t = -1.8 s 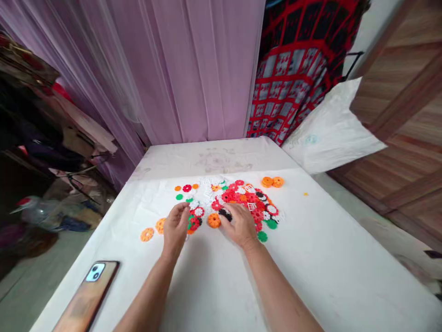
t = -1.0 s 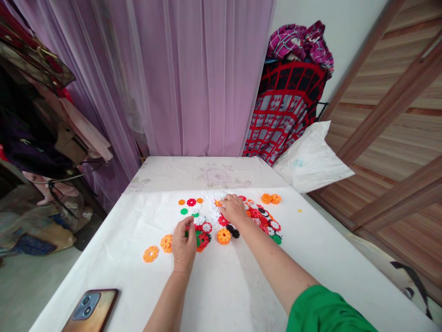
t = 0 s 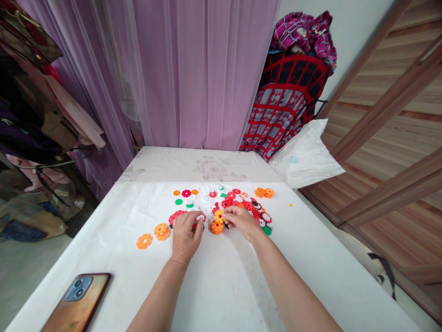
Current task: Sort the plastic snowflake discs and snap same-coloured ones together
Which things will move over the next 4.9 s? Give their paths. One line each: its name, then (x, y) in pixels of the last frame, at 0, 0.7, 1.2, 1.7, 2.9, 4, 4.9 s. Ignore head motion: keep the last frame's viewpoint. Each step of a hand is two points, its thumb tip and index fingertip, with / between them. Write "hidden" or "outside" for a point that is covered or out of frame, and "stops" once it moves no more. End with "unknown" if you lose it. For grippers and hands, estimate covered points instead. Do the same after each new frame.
stack of orange snowflake discs: (216, 227) (218, 226) (218, 226) (217, 226) (217, 225) (216, 226) (270, 206)
orange snowflake disc: (219, 215) (218, 224) (218, 224) (217, 224) (217, 224) (217, 224) (271, 205)
left hand: (200, 219)/(202, 214) (215, 234)/(212, 223) (213, 232)/(212, 223) (212, 232)/(211, 222) (213, 232)/(211, 223) (196, 220)/(199, 213) (196, 220)/(197, 214)
right hand: (220, 214)/(223, 216) (223, 230)/(220, 216) (219, 233)/(216, 216) (221, 233)/(220, 215) (224, 234)/(224, 219) (215, 231)/(213, 208) (267, 211)/(272, 193)

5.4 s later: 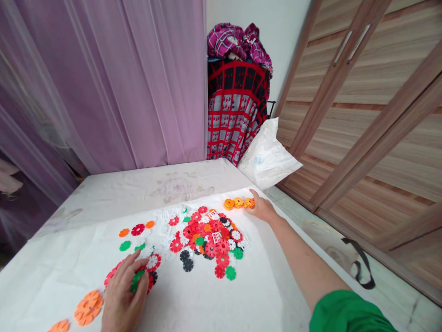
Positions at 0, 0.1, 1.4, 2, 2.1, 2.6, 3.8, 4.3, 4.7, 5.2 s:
pile of mixed-colour snowflake discs: (211, 235) (211, 235) (211, 235) (211, 235) (211, 235) (205, 236) (186, 252) (185, 251) (191, 244) (186, 245)
red and white square character tile: (217, 237) (217, 237) (217, 237) (217, 237) (217, 237) hidden (177, 291) (170, 280) (163, 284) (154, 289)
left hand: (145, 273)/(146, 262) (145, 274)/(146, 262) (144, 276)/(146, 263) (146, 272)/(149, 261) (149, 271)/(154, 260) (151, 268)/(156, 257) (176, 308)/(178, 289) (165, 301)/(171, 284) (150, 301)/(164, 285) (157, 296)/(154, 278)
right hand: (247, 208)/(251, 190) (247, 207)/(250, 189) (253, 207)/(249, 203) (249, 214)/(244, 206) (236, 225)/(232, 216) (175, 277)/(175, 251) (211, 271)/(203, 264) (213, 277)/(202, 272) (224, 268)/(213, 262) (191, 290)/(191, 276)

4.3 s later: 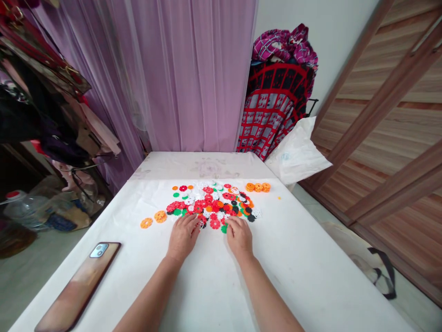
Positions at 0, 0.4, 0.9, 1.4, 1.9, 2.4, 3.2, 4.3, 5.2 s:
red and white square character tile: (202, 219) (197, 219) (192, 220) hidden hidden hidden (184, 205) stops
left hand: (199, 227)/(202, 221) (190, 224)/(198, 220) (193, 224)/(192, 216) (187, 222)/(193, 215) (202, 217)/(203, 210) (186, 218)/(191, 212) (174, 209)/(176, 203) (177, 209)/(179, 205) (179, 210)/(180, 205)
right hand: (230, 225)/(222, 221) (238, 224)/(231, 219) (215, 227)/(216, 220) (214, 230)/(212, 225) (220, 219)/(218, 215) (206, 229)/(204, 225) (241, 217)/(236, 215) (226, 224)/(224, 222) (226, 225)/(228, 216)

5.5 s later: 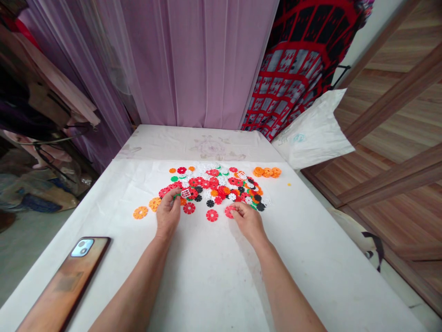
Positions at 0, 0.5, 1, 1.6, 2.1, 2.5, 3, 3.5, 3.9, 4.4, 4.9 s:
red snowflake disc: (230, 211) (212, 214) (212, 215) (212, 214) (212, 215) (211, 215) hidden hidden hidden hidden hidden
red snowflake disc: (189, 208) (189, 208) (189, 208) (189, 208) (189, 209) (200, 210) (212, 212) stops
left hand: (178, 197)/(180, 191) (178, 197)/(180, 191) (178, 197)/(180, 191) (190, 210)/(190, 202) (191, 212)/(189, 206) (198, 204)/(195, 207) (208, 208)/(205, 208) (201, 211)/(202, 208) (209, 221)/(207, 211) stops
right hand: (231, 211)/(228, 209) (214, 212)/(211, 210) (218, 213)/(213, 209) (213, 221)/(211, 210) (215, 217)/(213, 208) (217, 211)/(214, 210) (218, 211)/(218, 218) (219, 214)/(219, 221) (221, 214)/(220, 219) (216, 221)/(214, 213) (216, 221)/(214, 213)

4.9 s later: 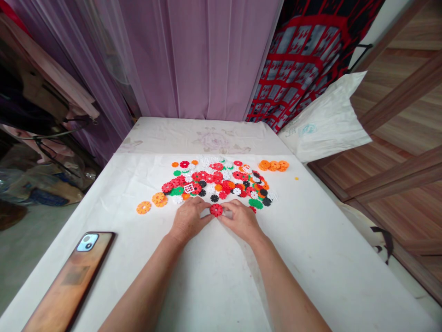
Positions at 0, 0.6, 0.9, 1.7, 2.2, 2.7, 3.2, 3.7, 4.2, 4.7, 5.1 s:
red snowflake disc: (216, 209) (216, 210) (216, 209) (215, 220) (216, 218) (223, 209) (216, 209) (216, 209) (216, 209) hidden hidden
left hand: (213, 213)/(212, 207) (213, 214)/(212, 207) (212, 213)/(212, 208) (206, 207)/(210, 208) (202, 204)/(208, 204) (221, 214)/(217, 210) (193, 197)/(194, 199) (195, 199)/(196, 199) stops
right hand: (220, 215)/(218, 208) (221, 216)/(219, 207) (221, 216)/(218, 207) (222, 215)/(218, 212) (217, 222)/(214, 216) (230, 207)/(230, 221) (216, 213)/(219, 200) (217, 213)/(218, 204) (222, 204)/(219, 205) (219, 209)/(219, 203) (216, 212)/(215, 207)

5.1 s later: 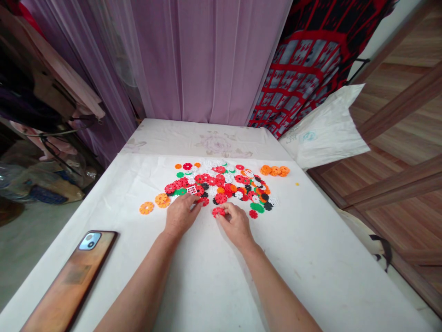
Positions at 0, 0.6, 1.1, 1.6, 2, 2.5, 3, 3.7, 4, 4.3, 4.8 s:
red snowflake disc: (219, 212) (217, 214) (230, 217) (226, 215) stops
red snowflake disc: (221, 198) (221, 198) (221, 198) (221, 198) (221, 198) (221, 198) (221, 198) (221, 198) (221, 198) (221, 197) (227, 213)
left hand: (199, 203)/(200, 202) (199, 203)/(200, 203) (202, 204)/(202, 202) (208, 206)/(208, 207) (219, 214)/(222, 214) (221, 218)/(225, 217) (221, 220)/(223, 214) (222, 219)/(220, 214) (215, 214)/(216, 214) (210, 209)/(213, 211) (209, 208)/(212, 210)
right hand: (218, 215)/(217, 210) (214, 215)/(214, 216) (232, 211)/(228, 211) (235, 209)/(228, 207) (228, 211)/(229, 210) (231, 213)/(231, 211) (236, 213)/(232, 211) (233, 217)/(229, 213) (226, 204)/(222, 195) (220, 203)/(218, 194) (229, 219)/(228, 208)

